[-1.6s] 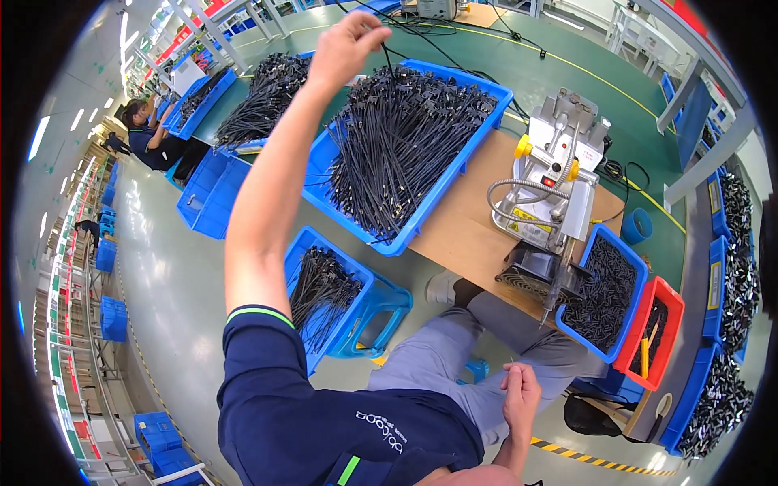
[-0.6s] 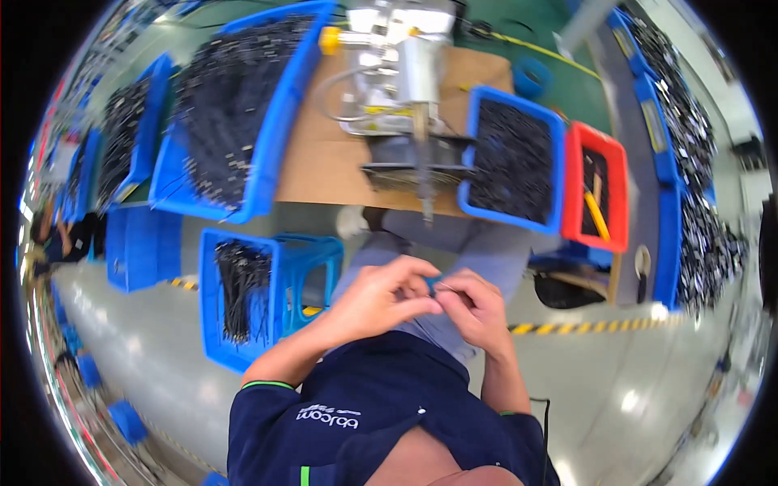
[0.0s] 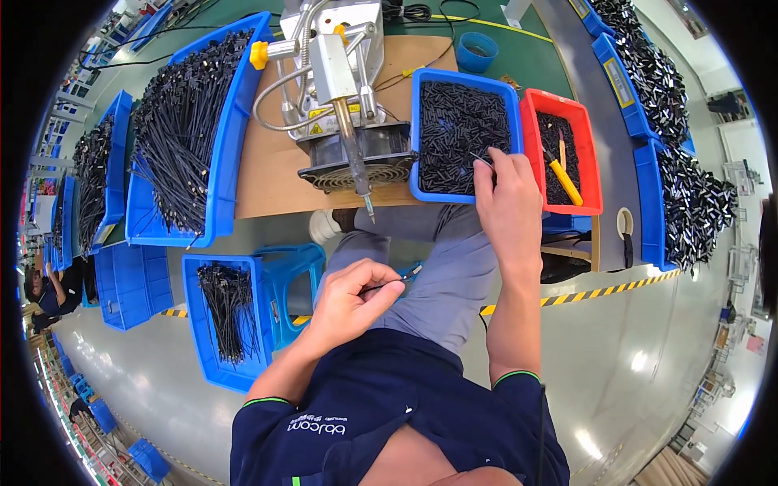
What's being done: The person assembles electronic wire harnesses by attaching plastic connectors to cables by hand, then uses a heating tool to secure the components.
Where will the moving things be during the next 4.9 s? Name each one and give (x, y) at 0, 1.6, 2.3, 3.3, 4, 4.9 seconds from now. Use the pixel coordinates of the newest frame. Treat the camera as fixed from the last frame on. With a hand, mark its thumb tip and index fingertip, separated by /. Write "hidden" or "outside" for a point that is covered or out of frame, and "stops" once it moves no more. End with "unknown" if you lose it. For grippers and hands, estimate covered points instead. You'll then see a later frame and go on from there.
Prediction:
black cable with connector: (384, 284) hidden (403, 243) (397, 256) (396, 253) (393, 248)
left hand: (393, 288)/(388, 283) (400, 275)/(403, 271) (369, 268)/(369, 269) (396, 273)/(393, 262) (391, 272)/(387, 262) (388, 272)/(387, 258)
right hand: (481, 165)/(488, 160) (422, 268)/(418, 260) (586, 180)/(591, 174) (430, 261)/(428, 252) (426, 257)/(425, 249) (428, 251)/(427, 244)

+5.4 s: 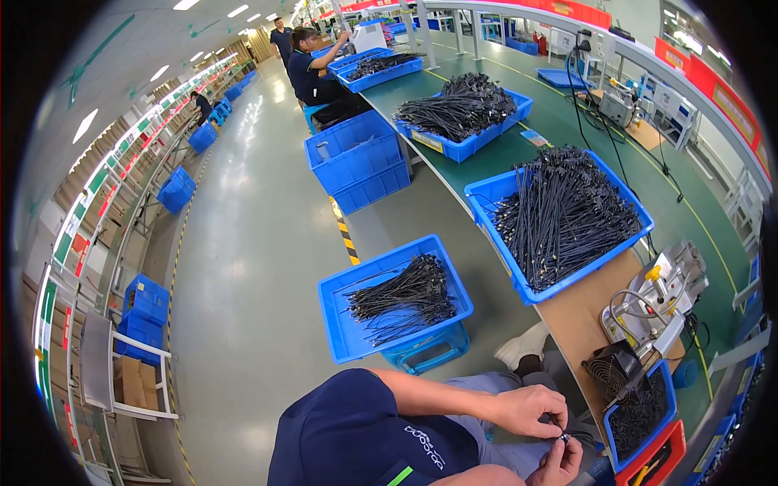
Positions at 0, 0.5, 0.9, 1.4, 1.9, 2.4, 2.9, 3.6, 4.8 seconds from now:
black cable with connector: (556, 425) (543, 433) (536, 438) (544, 432) (560, 427) (556, 423) (555, 424) (557, 428) (550, 422)
left hand: (553, 434)/(554, 428) (534, 448)/(536, 441) (524, 453)/(528, 445) (539, 442)/(540, 436) (558, 434)/(558, 428) (554, 431)/(555, 424) (554, 432)/(555, 425) (557, 435)/(560, 430) (549, 429)/(552, 423)
right hand: (555, 443)/(562, 439) (548, 451)/(556, 445) (543, 455)/(550, 450) (547, 448)/(554, 443) (559, 443)/(566, 437) (556, 439)/(562, 434) (555, 441)/(561, 436) (557, 444)/(562, 440) (551, 439)/(560, 434)

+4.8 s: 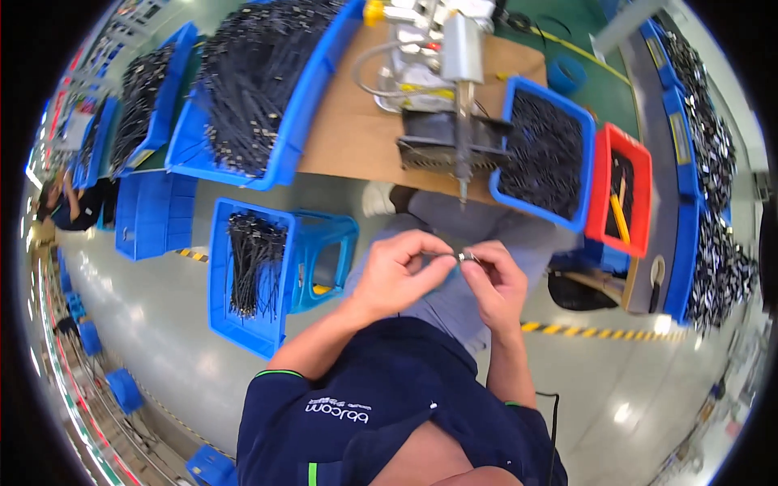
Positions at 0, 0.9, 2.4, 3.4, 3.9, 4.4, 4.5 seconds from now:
black cable with connector: (438, 255) (445, 250) (434, 237) (436, 225) (435, 217) stops
thin solder wire: hidden hidden (468, 246) (471, 234) (472, 229) stops
left hand: (443, 265)/(440, 255) (453, 258)/(450, 249) (444, 242)/(439, 236) (447, 232)/(442, 223) (446, 222)/(440, 213) stops
right hand: (460, 267)/(464, 254) (465, 263)/(471, 251) (469, 254)/(480, 251) (466, 242)/(480, 245) (465, 236)/(480, 238) stops

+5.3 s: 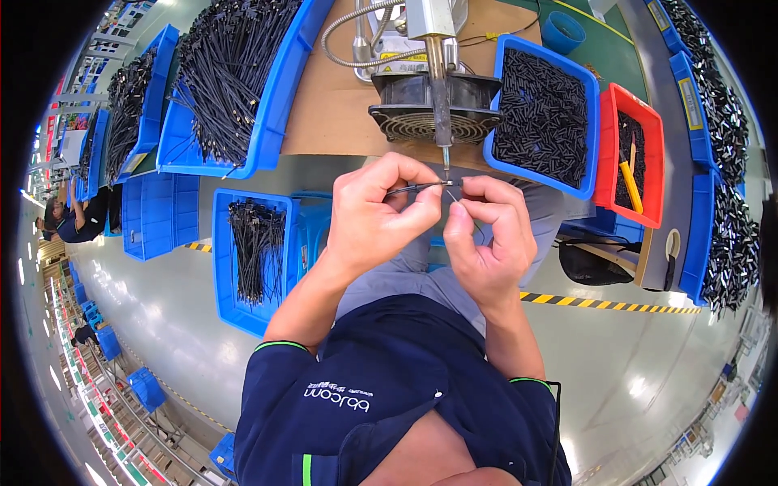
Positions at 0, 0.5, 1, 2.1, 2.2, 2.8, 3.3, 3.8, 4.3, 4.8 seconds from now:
black cable with connector: (416, 186) (409, 200) (399, 218) hidden hidden hidden hidden hidden hidden hidden
thin solder wire: (456, 199) (492, 200) hidden hidden hidden hidden hidden hidden hidden hidden
left hand: (428, 193)/(422, 183) (429, 204)/(427, 199) (403, 225)/(402, 218) (197, 165)/(196, 160) (198, 122)/(197, 118) (219, 43)/(212, 51) (215, 40)/(213, 45) (223, 39)/(219, 45) (227, 34)/(224, 35) (227, 22)/(228, 26)
right hand: (450, 207)/(465, 206) (474, 219)/(483, 204) (444, 222)/(444, 211) (402, 221)/(401, 224) (404, 223)/(403, 227) (438, 224)/(435, 228) (439, 226)/(435, 229) (446, 221)/(441, 223) (565, 201)/(558, 197) (553, 145)/(573, 141)

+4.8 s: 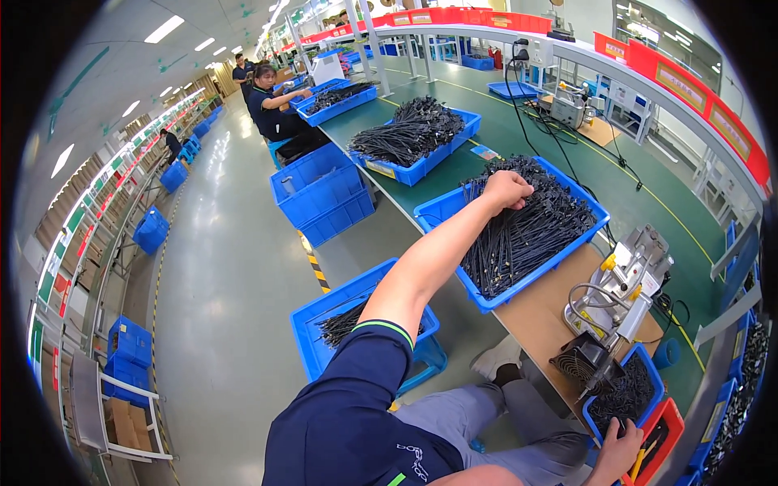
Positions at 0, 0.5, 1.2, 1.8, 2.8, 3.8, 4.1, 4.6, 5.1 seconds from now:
black cable with connector: (525, 198) (528, 149) (521, 408) (536, 440) (536, 443) (542, 430) (538, 426) (532, 426) (536, 418)
left hand: (528, 191)/(525, 193) (533, 144)/(528, 139) (517, 423)/(523, 418) (530, 443)/(531, 441) (530, 445)/(528, 442) (541, 436)/(550, 426) (540, 434)/(544, 427) (533, 434)/(533, 430) (536, 425)/(536, 420)
right hand: (615, 419)/(625, 423) (613, 418)/(617, 419) (623, 452)/(623, 447) (551, 449)/(556, 439) (553, 453)/(556, 451) (542, 446)/(553, 439) unknown

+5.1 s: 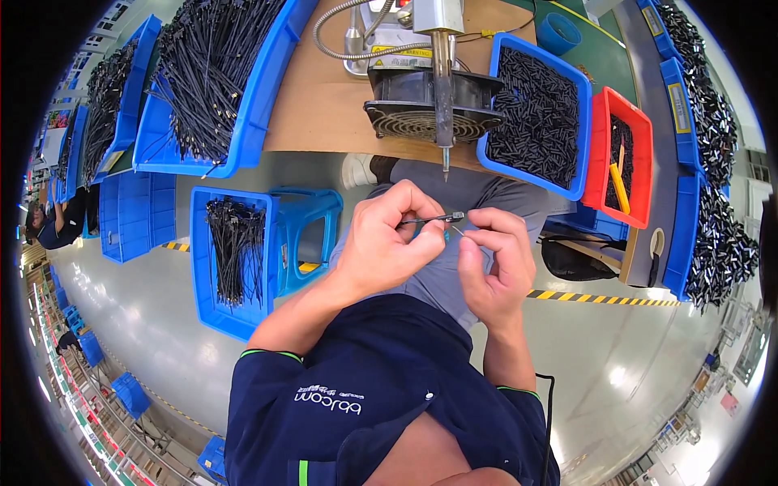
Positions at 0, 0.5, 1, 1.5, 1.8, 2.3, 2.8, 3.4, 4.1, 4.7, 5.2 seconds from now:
black cable with connector: (423, 220) (416, 215) (415, 204) (414, 184) (413, 181) (414, 180) (415, 181) (414, 188) (323, 222) hidden hidden
thin solder wire: (459, 232) (452, 223) (452, 211) (454, 197) (454, 193) (452, 191) (451, 194) (450, 203) (482, 211) hidden hidden
left hand: (432, 228)/(428, 222) (425, 222)/(421, 215) (423, 211)/(418, 205) (427, 193)/(419, 185) (427, 190)/(417, 181) (427, 190)/(417, 181) (427, 190)/(417, 181) (427, 198)/(417, 189) (330, 231)/(325, 226) (308, 236)/(302, 226) (413, 247)/(412, 233)
right hand: (462, 239)/(471, 235) (447, 230)/(458, 227) (447, 220)/(458, 218) (448, 204)/(459, 201) (449, 202)/(460, 199) (446, 200)/(457, 197) (448, 204)/(459, 201) (449, 211)/(461, 210) (486, 225)/(477, 219) (477, 219)/(468, 213) (513, 225)/(517, 210)

